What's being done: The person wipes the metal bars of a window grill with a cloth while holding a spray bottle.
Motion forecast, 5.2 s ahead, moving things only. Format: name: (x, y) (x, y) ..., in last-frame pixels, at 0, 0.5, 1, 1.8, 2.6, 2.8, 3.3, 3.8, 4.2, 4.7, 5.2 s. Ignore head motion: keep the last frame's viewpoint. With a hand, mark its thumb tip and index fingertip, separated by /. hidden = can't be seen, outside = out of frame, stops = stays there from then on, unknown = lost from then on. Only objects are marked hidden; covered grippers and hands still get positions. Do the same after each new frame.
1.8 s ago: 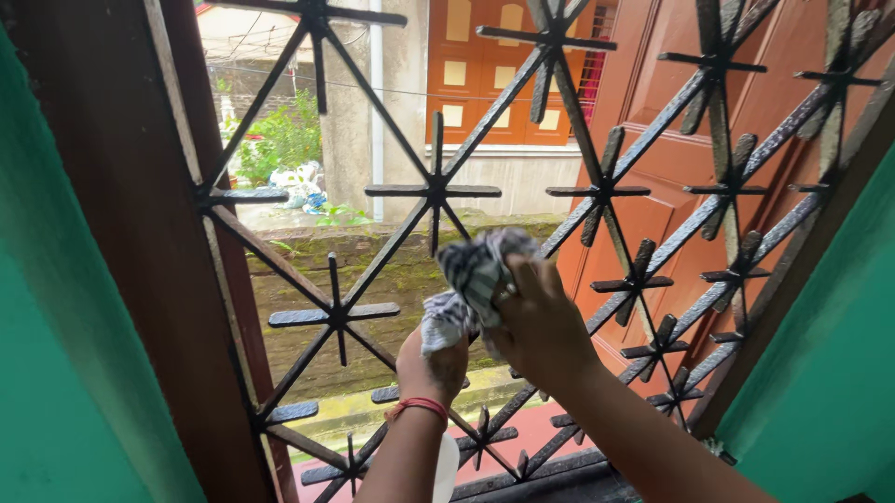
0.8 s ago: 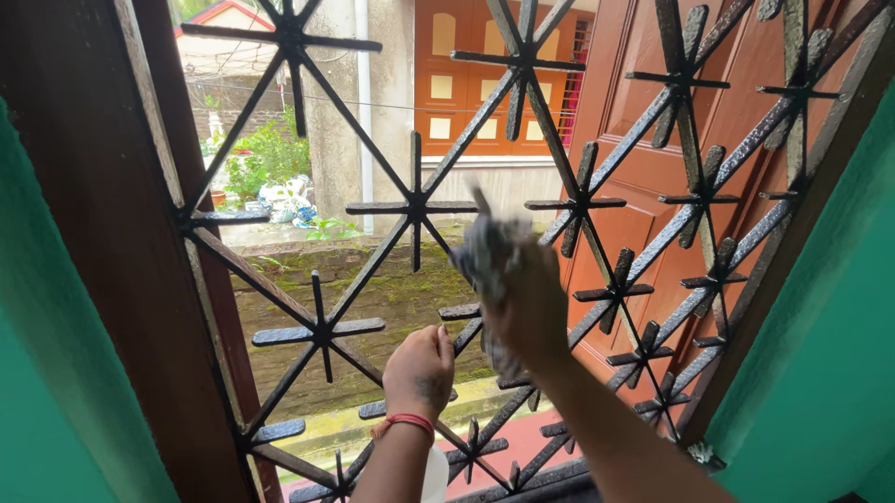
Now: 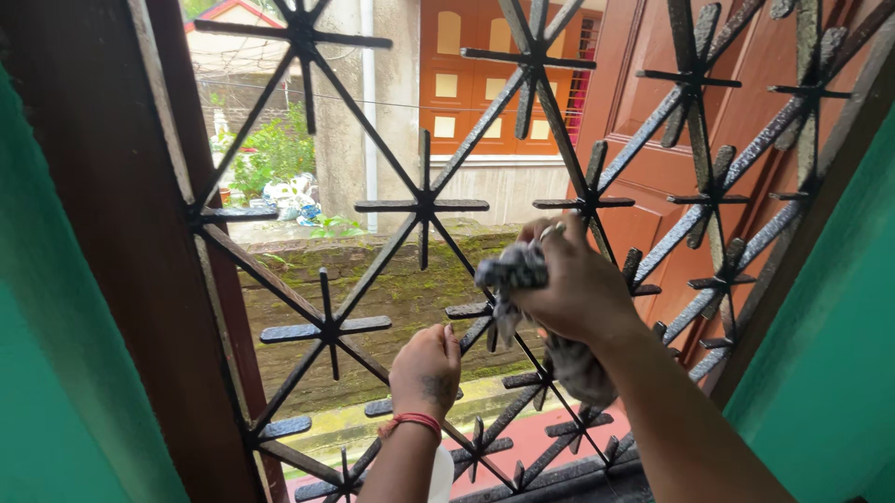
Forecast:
black and white checked cloth: (534, 300) (504, 289) (517, 358) (508, 309) (533, 317) (546, 309) (566, 294) (566, 250) (437, 204) (471, 270) (571, 316)
right hand: (509, 300)/(525, 246) (471, 318)/(516, 280) (520, 386)/(519, 344) (500, 292)/(531, 279) (537, 356)/(528, 296) (558, 338)/(537, 280) (577, 290)/(595, 262) (584, 251)/(599, 195) (425, 233)/(442, 159) (478, 291)/(477, 239) (563, 314)/(583, 285)

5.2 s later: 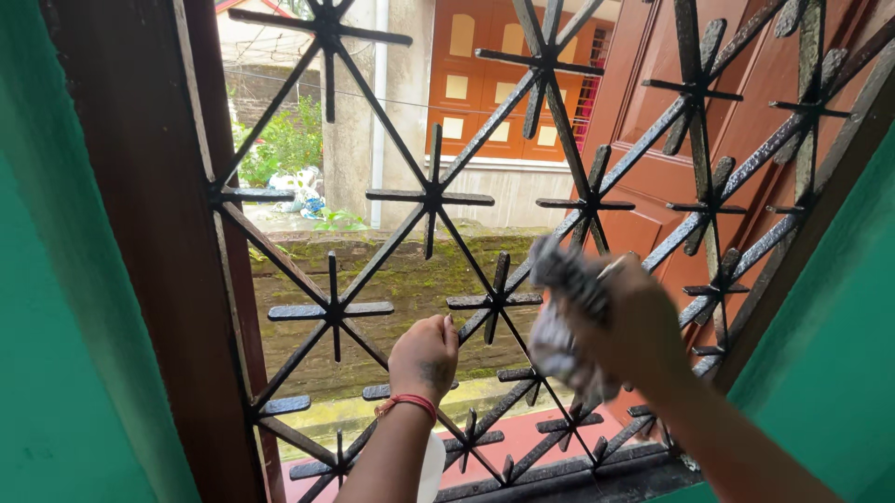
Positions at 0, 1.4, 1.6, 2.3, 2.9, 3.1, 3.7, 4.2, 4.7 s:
black and white checked cloth: (568, 310) (504, 419) (485, 398) (480, 396) (475, 373) (504, 349) (494, 367) (516, 378) (479, 382)
right hand: (560, 308)/(581, 281) (503, 415)/(507, 379) (510, 368)/(497, 365) (492, 402)/(481, 359) (488, 345)/(507, 338) (534, 333)/(555, 325) (492, 357)/(499, 324) (526, 350)/(537, 325) (488, 411)/(479, 365)

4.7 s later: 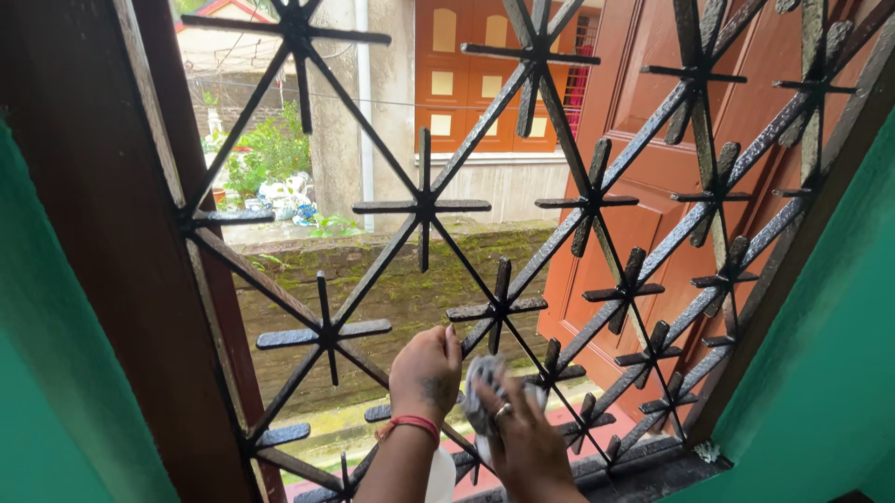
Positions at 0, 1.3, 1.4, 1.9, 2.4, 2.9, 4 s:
black and white checked cloth: (485, 395) (481, 343) (488, 362) (545, 285) (566, 300) (503, 367) (521, 376)
right hand: (496, 425)/(484, 377) (489, 359)/(483, 304) (503, 374)/(488, 332) (543, 288)/(554, 240) (569, 284)/(577, 243) (499, 368)/(520, 297) (531, 382)/(540, 321)

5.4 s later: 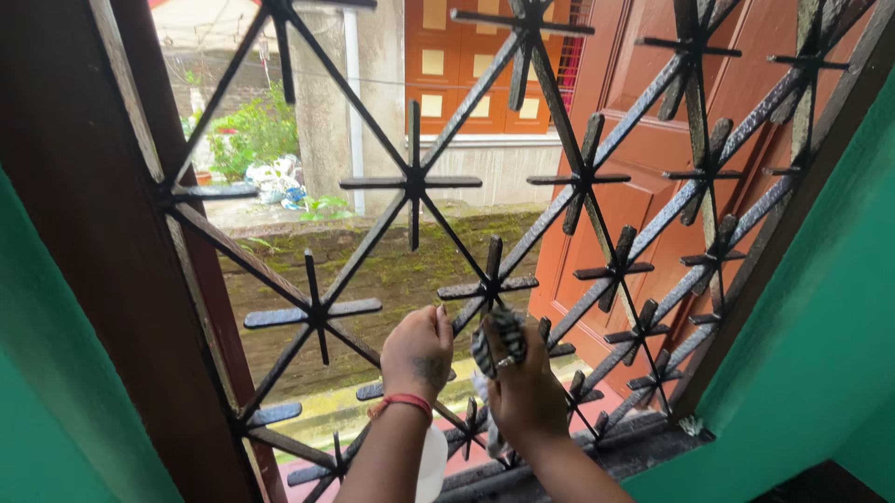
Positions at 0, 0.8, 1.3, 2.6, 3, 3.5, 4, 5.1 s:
black and white checked cloth: (498, 356) (492, 296) (519, 385) (534, 324) (502, 301) (539, 350) (513, 300) (534, 326)
white plastic spray bottle: (431, 458) (434, 449) (433, 453) (436, 452) (436, 432) (440, 447) stops
left hand: (441, 308)/(439, 327) (439, 306)/(436, 322) (442, 303)/(437, 322) (449, 307)/(444, 326) (445, 302)/(441, 324) (456, 299)/(447, 330) (472, 303)/(444, 339) (464, 302)/(442, 339)
right hand: (496, 377)/(486, 324) (498, 318)/(497, 258) (513, 386)/(497, 323) (549, 338)/(562, 282) (502, 322)/(518, 266) (542, 350)/(553, 304) (514, 316)/(519, 267) (545, 300)/(541, 280)

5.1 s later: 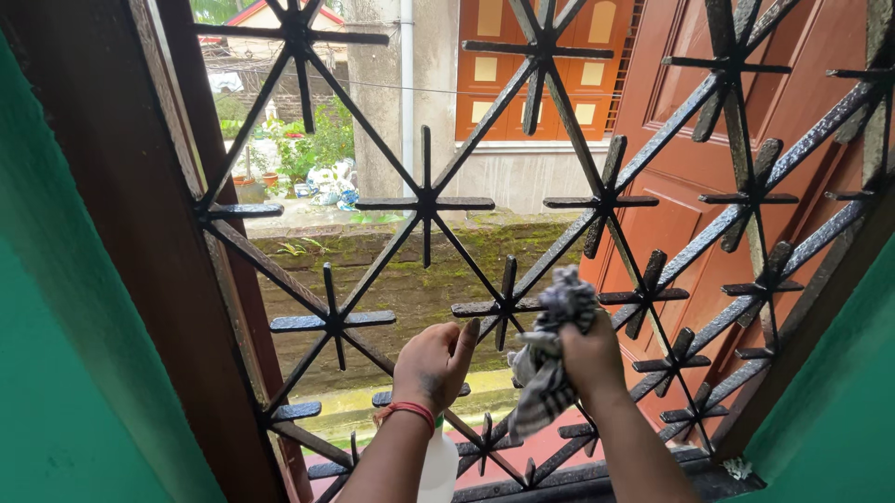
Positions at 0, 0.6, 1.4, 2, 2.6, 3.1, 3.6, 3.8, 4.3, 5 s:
black and white checked cloth: (551, 349) (556, 381) (518, 379) (517, 408) (508, 391) (534, 305) (535, 321) (465, 311) (500, 388) (511, 367)
right hand: (563, 324)/(561, 304) (566, 351)/(558, 322) (513, 378)/(522, 339) (532, 399)/(516, 359) (520, 395)/(501, 353) (536, 310)/(546, 249) (552, 304)/(549, 230) (469, 311)/(467, 237) (502, 365)/(502, 325) (508, 379)/(514, 318)

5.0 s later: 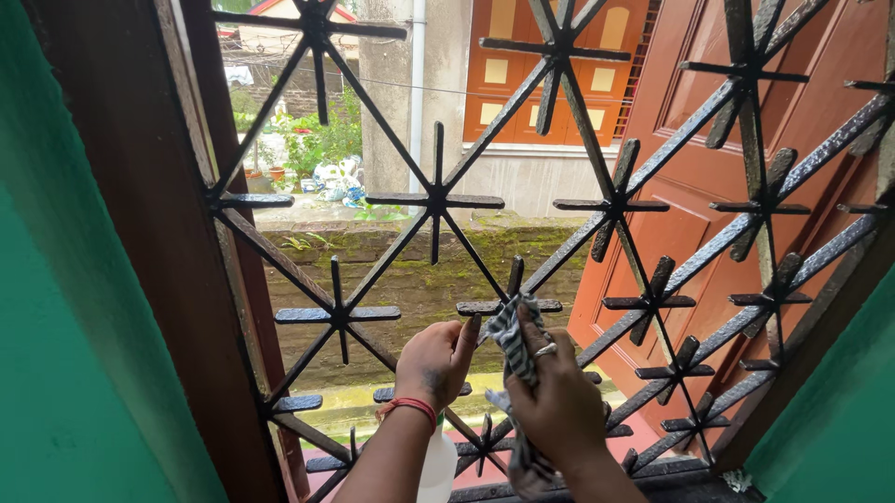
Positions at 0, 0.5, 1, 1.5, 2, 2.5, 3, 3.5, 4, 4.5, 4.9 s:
black and white checked cloth: (519, 366) (534, 365) (572, 401) (522, 326) (547, 410) (535, 329) (577, 318) (573, 400) (563, 360) (536, 342) (577, 270)
right hand: (516, 378)/(524, 317) (545, 326)/(560, 300) (561, 355)/(561, 341) (513, 341)/(537, 273) (545, 383)/(555, 331) (527, 347)/(558, 285) (583, 298)/(594, 266) (562, 356)/(559, 315) (561, 339)/(561, 311) (547, 373)/(539, 314) (576, 269)/(602, 207)

